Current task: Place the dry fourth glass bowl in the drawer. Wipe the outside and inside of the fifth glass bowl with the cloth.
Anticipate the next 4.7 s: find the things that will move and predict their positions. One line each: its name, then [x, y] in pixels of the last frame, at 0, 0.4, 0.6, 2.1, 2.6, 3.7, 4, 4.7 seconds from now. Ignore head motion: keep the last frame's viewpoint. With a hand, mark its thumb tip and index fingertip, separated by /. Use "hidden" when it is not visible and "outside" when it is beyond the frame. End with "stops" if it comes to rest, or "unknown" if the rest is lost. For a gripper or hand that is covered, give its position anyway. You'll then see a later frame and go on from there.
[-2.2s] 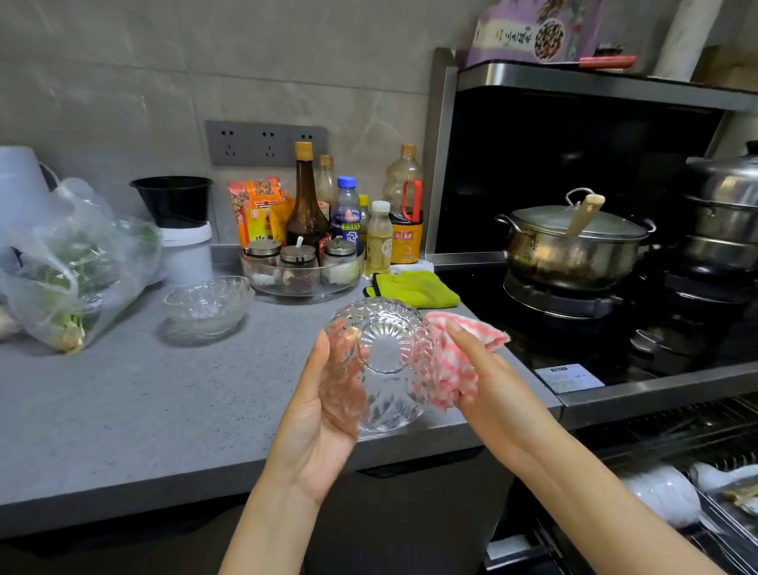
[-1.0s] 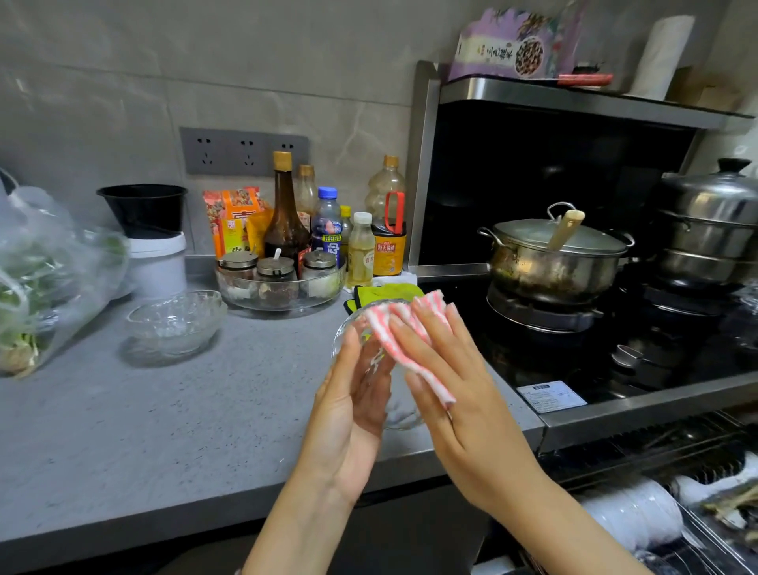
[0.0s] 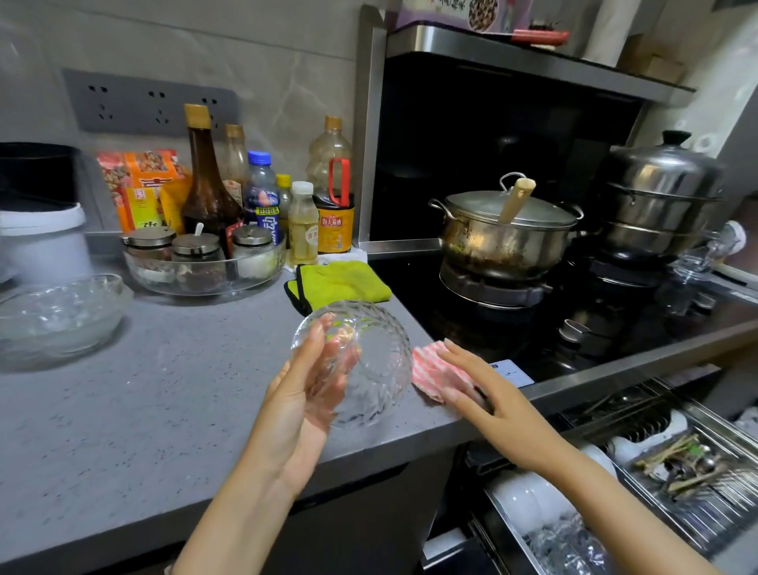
cut-glass bowl: [353, 362] [559, 419] [649, 433] [622, 519] [618, 535] [615, 540] stops
pink and white striped cloth: [441, 371] [442, 371] [442, 371] [442, 371] [442, 371] [442, 371] [442, 371] [420, 366]
left hand: [322, 336]/[336, 322] [505, 369]/[509, 358] [573, 388]/[584, 386] [606, 541]/[598, 507] [606, 541]/[597, 507] [605, 467]/[604, 427] [465, 421]/[462, 381] [361, 408]/[358, 356]
right hand: [440, 387]/[434, 345] [616, 443]/[534, 411] [694, 468]/[603, 411] [610, 503]/[603, 505] [600, 520]/[587, 517] [632, 461]/[619, 441] [518, 408]/[509, 382] [426, 371]/[424, 381]

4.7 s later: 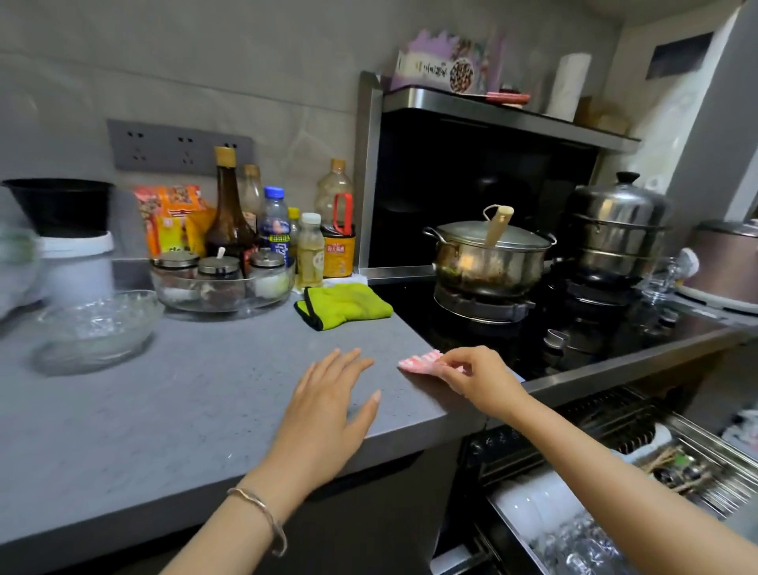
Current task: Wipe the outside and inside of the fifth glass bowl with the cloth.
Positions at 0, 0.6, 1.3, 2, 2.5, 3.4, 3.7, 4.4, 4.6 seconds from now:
cut-glass bowl: [101, 325] [101, 325] [96, 317] [101, 314] [155, 273] [326, 352] [321, 351] [290, 345] [272, 321]
pink and white striped cloth: [426, 364] [301, 353] [206, 351] [213, 351] [297, 292] [327, 329] [341, 319] [327, 303] [298, 288]
left hand: [384, 385]/[376, 348] [270, 325]/[272, 316] [119, 320]/[112, 310] [113, 316]/[107, 328] [140, 256]/[155, 284] [289, 298]/[321, 353] [282, 297]/[316, 357] [230, 286]/[269, 329] [254, 249]/[245, 317]
right hand: [432, 366]/[430, 376] [314, 312]/[306, 323] [192, 344]/[189, 348] [194, 345]/[193, 349] [289, 276]/[275, 280] [338, 305]/[318, 285] [349, 297]/[328, 278] [311, 267]/[339, 326] [284, 259]/[294, 315]

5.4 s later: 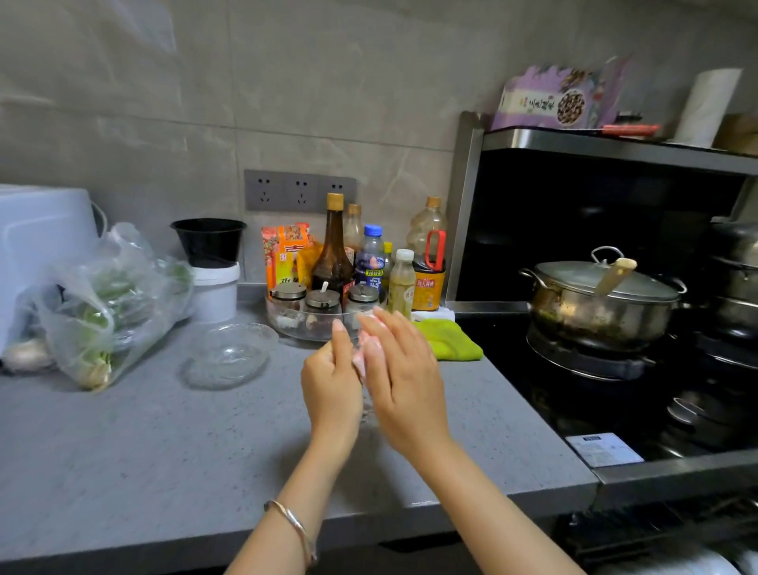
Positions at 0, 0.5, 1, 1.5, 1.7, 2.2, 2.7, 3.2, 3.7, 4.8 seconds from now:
cut-glass bowl: [368, 385] [372, 386] [355, 382] [371, 383] [383, 390] [363, 385] [381, 387] [379, 396] [381, 386] [378, 390]
pink and white striped cloth: [362, 353] [419, 354] [357, 372] [421, 352] [421, 349] [364, 372] [421, 349] [407, 355] [393, 346] [380, 374]
left hand: [337, 320]/[361, 370] [322, 321]/[349, 363] [327, 321]/[346, 374] [321, 317]/[348, 359] [342, 310]/[358, 376] [342, 318]/[362, 368] [333, 321]/[335, 379] [372, 315]/[358, 378] [349, 317]/[355, 376] [352, 323]/[362, 381]
right hand: [373, 340]/[361, 318] [415, 318]/[416, 379] [372, 355]/[362, 313] [417, 315]/[411, 371] [418, 316]/[424, 376] [378, 354]/[368, 315] [417, 318]/[417, 377] [409, 318]/[400, 378] [404, 324]/[376, 331] [391, 357]/[383, 315]

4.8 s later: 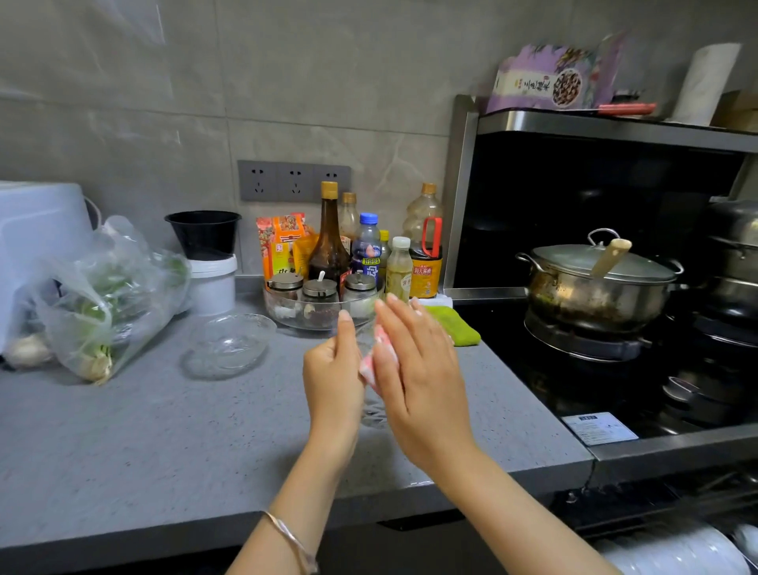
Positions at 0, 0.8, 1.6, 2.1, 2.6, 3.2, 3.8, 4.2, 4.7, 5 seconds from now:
cut-glass bowl: [373, 373] [388, 383] [373, 373] [388, 390] [365, 382] [384, 380] [381, 382] [401, 407] [384, 401] [388, 395]
pink and white striped cloth: [374, 358] [418, 340] [394, 331] [421, 341] [364, 375] [440, 368] [421, 382] [413, 417] [356, 445] [385, 432]
left hand: [346, 308]/[357, 365] [364, 294]/[380, 354] [326, 307]/[341, 355] [342, 305]/[370, 372] [331, 320]/[355, 370] [314, 320]/[342, 347] [378, 364]/[376, 341] [381, 382]/[395, 350] [344, 376]/[359, 355] [358, 372]/[362, 350]
right hand: [385, 340]/[376, 300] [410, 302]/[439, 356] [405, 305]/[375, 317] [408, 310]/[431, 358] [373, 362]/[367, 312] [438, 322]/[409, 349] [417, 354]/[422, 403] [375, 408]/[385, 400] [354, 479]/[340, 421] [387, 453]/[365, 433]

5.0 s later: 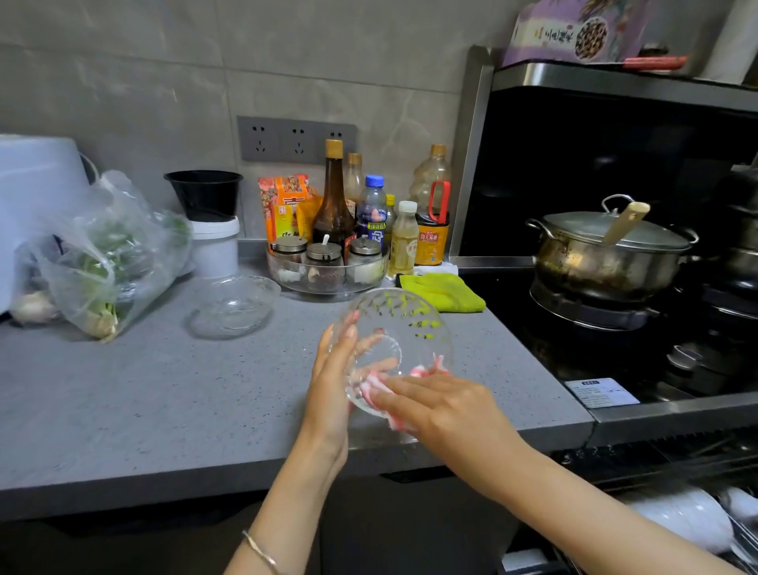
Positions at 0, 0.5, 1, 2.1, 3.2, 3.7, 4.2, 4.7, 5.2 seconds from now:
cut-glass bowl: [394, 352] [394, 343] [396, 339] [407, 336] [396, 336] [398, 337] [395, 367] [408, 373] [414, 356]
pink and white striped cloth: [391, 389] [395, 385] [383, 384] [379, 380] [402, 370] [399, 372] [416, 374] [382, 413] [384, 385]
left hand: [365, 328]/[369, 308] [389, 339]/[380, 315] [375, 335]/[375, 308] [388, 320]/[384, 293] [372, 313]/[376, 292] [378, 321]/[376, 295] [373, 319]/[391, 312] [382, 327]/[405, 324] [378, 318]/[397, 303]
right hand: [393, 409]/[371, 390] [393, 400]/[369, 381] [387, 391]/[365, 372] [381, 387]/[367, 363] [412, 376]/[394, 356] [399, 380]/[392, 365] [435, 396]/[405, 365] [385, 490]/[361, 391] [383, 441]/[376, 386]

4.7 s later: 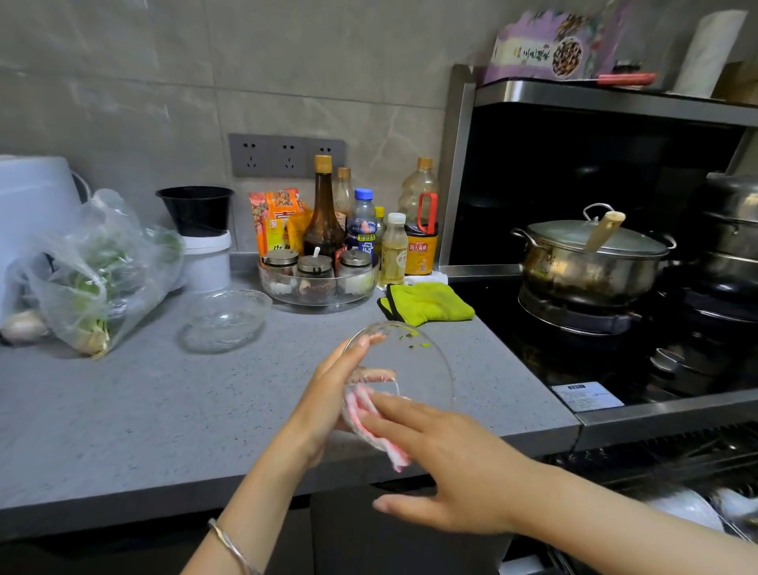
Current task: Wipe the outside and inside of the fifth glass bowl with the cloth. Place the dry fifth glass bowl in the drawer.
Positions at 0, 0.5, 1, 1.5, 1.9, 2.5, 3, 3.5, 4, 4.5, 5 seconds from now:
cut-glass bowl: [396, 382] [400, 365] [389, 354] [387, 343] [374, 347] [354, 337] [386, 335] [404, 340] [476, 363] [731, 443] outside
pink and white striped cloth: [370, 421] [371, 394] [382, 375] [438, 338] [433, 367] [379, 338] [390, 336] [507, 355] [514, 390] stops
left hand: [369, 337]/[392, 333] [365, 328]/[384, 314] [351, 327]/[395, 327] [328, 332]/[376, 334] [325, 321]/[353, 331] [326, 306]/[352, 310] [366, 304]/[388, 308] [383, 308]/[390, 311] [459, 337]/[462, 340] [704, 412]/[729, 435] [735, 519]/[725, 515]
right hand: [374, 497]/[349, 400] [371, 449]/[365, 395] [373, 394]/[369, 388] [410, 328]/[400, 325] [424, 334]/[402, 340] [389, 361]/[377, 314] [406, 360]/[396, 317] [507, 368]/[497, 338] [550, 395]/[538, 359] outside/[746, 435] outside

